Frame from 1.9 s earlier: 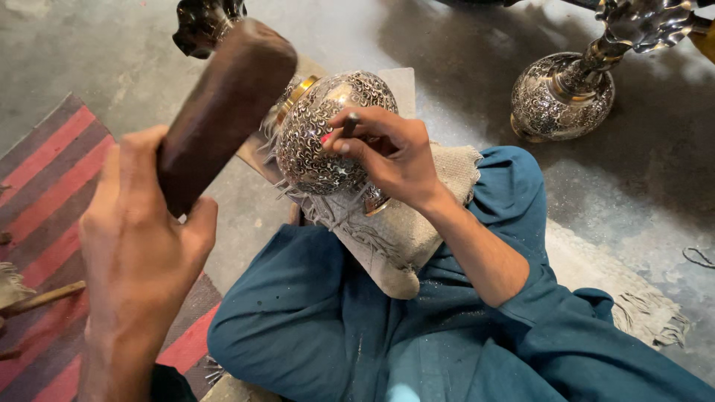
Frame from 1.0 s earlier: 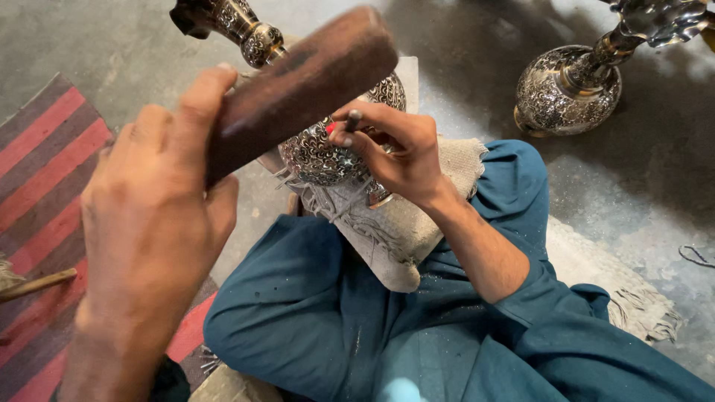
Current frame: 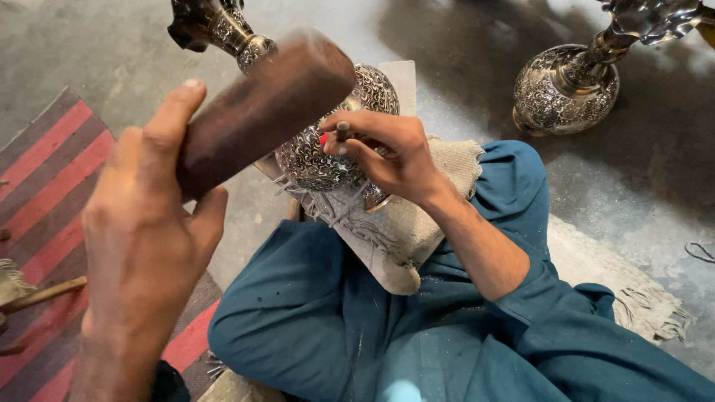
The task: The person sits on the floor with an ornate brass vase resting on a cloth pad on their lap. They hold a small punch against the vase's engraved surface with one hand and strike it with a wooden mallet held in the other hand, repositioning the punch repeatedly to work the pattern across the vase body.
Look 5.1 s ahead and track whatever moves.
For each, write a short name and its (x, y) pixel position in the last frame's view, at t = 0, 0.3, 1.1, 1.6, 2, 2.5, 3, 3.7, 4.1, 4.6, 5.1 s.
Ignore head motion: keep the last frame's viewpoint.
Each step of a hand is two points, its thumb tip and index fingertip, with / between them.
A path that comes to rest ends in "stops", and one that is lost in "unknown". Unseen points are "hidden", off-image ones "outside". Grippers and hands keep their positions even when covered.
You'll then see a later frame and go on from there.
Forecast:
dark wooden mallet: (229, 134) (220, 162) (356, 252) (345, 262) (336, 270) (337, 280) (337, 287) (213, 178) (235, 188) (232, 224) (206, 170)
small metal punch: (342, 132) (342, 132) (487, 115) (455, 79) (442, 82) (450, 64) (294, 91) (289, 106) (285, 126) (339, 68) (316, 93)
engraved brass vase: (318, 134) (318, 134) (318, 134) (314, 110) (313, 107) (316, 108) (306, 115) stops
left hand: (218, 189)/(188, 87) (194, 182)/(200, 113) (369, 262)/(349, 229) (371, 212)/(397, 183) (390, 206)/(414, 158) (372, 250)/(367, 208) (355, 313)/(336, 289) (252, 218)/(202, 171) (242, 237)/(202, 174) (270, 249)/(242, 230) (235, 213)/(194, 161)
right hand: (339, 142)/(328, 130) (341, 144)/(330, 128) (478, 120)/(481, 107) (452, 77)/(459, 63) (440, 73)/(444, 65) (439, 59)/(443, 48) (306, 115)/(286, 98) (304, 130)/(289, 113) (304, 137)/(293, 136) (342, 97)/(325, 64) (314, 116)/(306, 92)

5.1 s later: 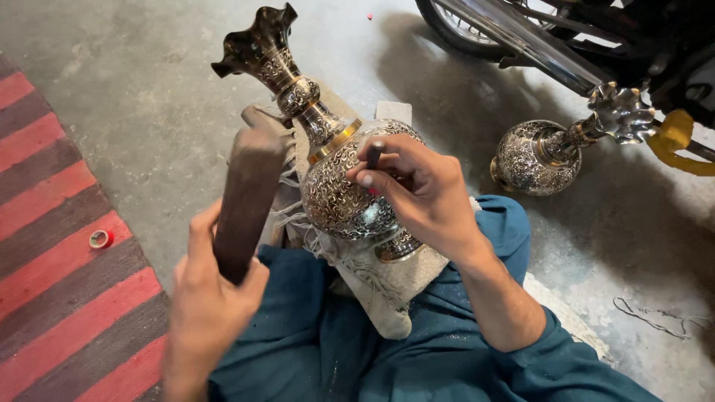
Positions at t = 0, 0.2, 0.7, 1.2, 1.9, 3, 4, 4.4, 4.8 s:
dark wooden mallet: (244, 218) (252, 172) (244, 146) (244, 143) (248, 122) (234, 100) (255, 132) (221, 162) (268, 162)
left hand: (256, 258)/(222, 201) (241, 225)/(224, 149) (213, 189)/(233, 93) (216, 183)/(239, 97) (235, 189)/(231, 94) (224, 174)/(212, 85) (231, 196)/(238, 105) (204, 193)/(220, 115) (246, 220)/(242, 127)

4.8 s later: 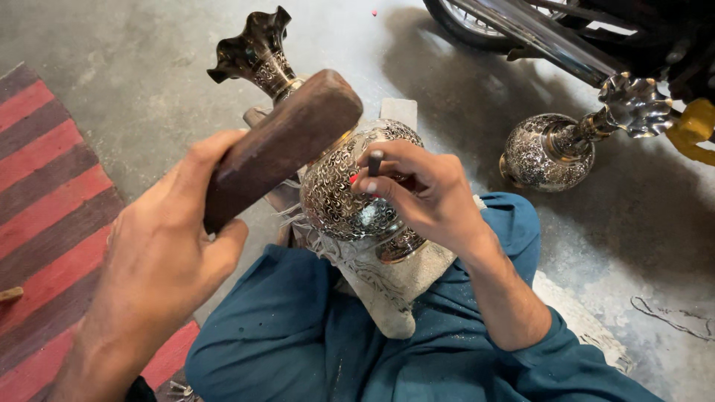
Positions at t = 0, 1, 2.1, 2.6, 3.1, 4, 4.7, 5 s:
dark wooden mallet: (259, 165) (257, 178) (259, 163) (267, 150) (285, 292) (380, 304) stops
small metal punch: (374, 165) (367, 173) (379, 165) (376, 165) (502, 157) hidden hidden hidden
engraved brass vase: (342, 168) (342, 168) (342, 168) (342, 168) (342, 168) (355, 164) stops
beige fringed cloth pad: (400, 275) (400, 275) (400, 275) (400, 275) (400, 275) (458, 235) (443, 235) (441, 234)
left hand: (239, 222)/(231, 131) (223, 210)/(243, 126) (233, 225)/(232, 128) (235, 200)/(255, 92) (293, 335)/(278, 302) (448, 224)/(452, 197) (441, 235)/(444, 228) (437, 241)/(440, 232)
right hand: (368, 183)/(362, 157) (368, 190)/(358, 168) (367, 184)/(369, 157) (365, 184)/(367, 161) (503, 153)/(502, 145) (413, 184)/(405, 173) (401, 195)/(392, 185) (404, 199)/(395, 188)

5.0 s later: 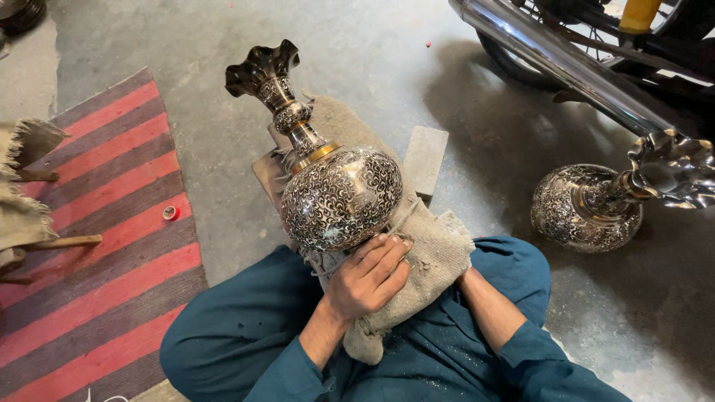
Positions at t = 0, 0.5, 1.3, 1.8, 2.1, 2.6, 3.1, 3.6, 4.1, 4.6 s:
small metal punch: hidden hidden hidden hidden hidden hidden hidden (532, 259) (516, 262) (341, 247)
engraved brass vase: (330, 181) (327, 181) (341, 214) (359, 228) (358, 226) (359, 225) (362, 223) (346, 227) (344, 226) (340, 235)
beige fringed cloth pad: (425, 268) (424, 263) (441, 262) (449, 269) (450, 268) (446, 262) (448, 270) (374, 320) stops
left hand: (400, 270)/(403, 263) (400, 270)/(402, 267) (426, 290)/(434, 269) (431, 308)/(443, 292) (428, 305)/(434, 291) (431, 307)/(428, 297) (432, 309)/(428, 298) (345, 274)/(345, 266) (249, 119)/(257, 127) (288, 297)/(283, 274)
right hand: (401, 226)/(397, 213) (398, 225)/(394, 213) (401, 232)/(399, 217) (406, 228)/(404, 212) (398, 209)/(393, 193) (385, 211)/(381, 196) (404, 222)/(401, 208) (530, 270)/(524, 257) (503, 275)/(503, 256) (346, 270)/(332, 249)

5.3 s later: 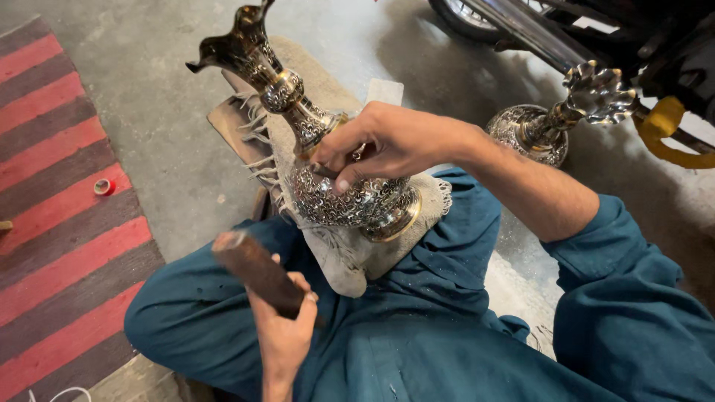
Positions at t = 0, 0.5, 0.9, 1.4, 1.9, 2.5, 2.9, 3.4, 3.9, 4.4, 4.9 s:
dark wooden mallet: (270, 285) (246, 240) (261, 217) (254, 210) (231, 230) (219, 230) (255, 208) (247, 203) (235, 213) (207, 219) (257, 202)
left hand: (310, 296)/(278, 269) (274, 259)/(229, 219) (262, 252)/(224, 190) (245, 245)/(216, 185) (271, 249)/(242, 230) (280, 250)/(237, 228) (258, 248)/(211, 187) (252, 238)/(214, 188) (253, 235)/(214, 191) (252, 233)/(201, 187) (249, 235)/(219, 186)
right hand: (341, 194)/(321, 174) (340, 195)/(316, 172) (342, 194)/(320, 179) (343, 191)/(317, 171) (336, 192)/(312, 172) (338, 196)/(314, 181) (337, 195)/(307, 180) (337, 192)/(313, 177) (337, 191)/(316, 180) (336, 189)/(313, 178) (334, 189)/(321, 183)

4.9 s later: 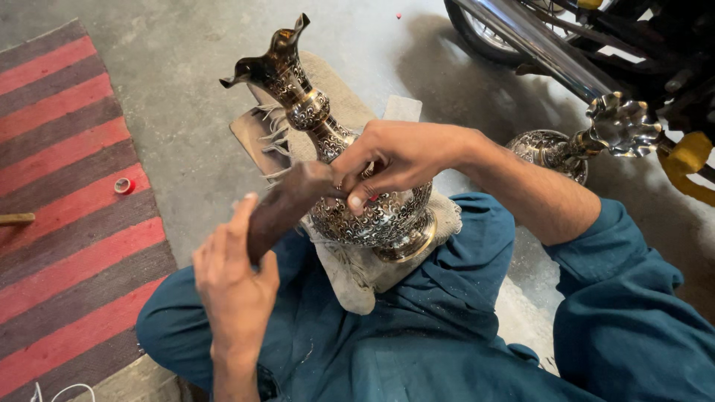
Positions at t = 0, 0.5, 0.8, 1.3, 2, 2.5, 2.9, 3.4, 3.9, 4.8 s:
dark wooden mallet: (274, 218) (269, 214) (256, 217) (228, 231) (242, 239) (241, 225) (267, 212) (261, 211) (246, 222) (273, 209)
small metal punch: (337, 193) (335, 191) (331, 184) (332, 187) (326, 185) stops
left hand: (264, 250)/(239, 201) (259, 246)/(232, 208) (253, 251)/(230, 204) (255, 245)/(222, 195) (287, 264)/(256, 243) (275, 250)/(246, 227) (261, 240)/(230, 193) (253, 245)/(232, 193) (282, 252)/(254, 227) (269, 242)/(243, 188)
right hand: (352, 212)/(339, 204) (352, 210)/(334, 202) (349, 203)/(328, 189) (349, 207)/(330, 194) (342, 207)/(322, 198) (344, 206)/(323, 193) (345, 205)/(331, 196) (344, 205)/(334, 195) (339, 206)/(324, 195) (343, 206)/(329, 201)

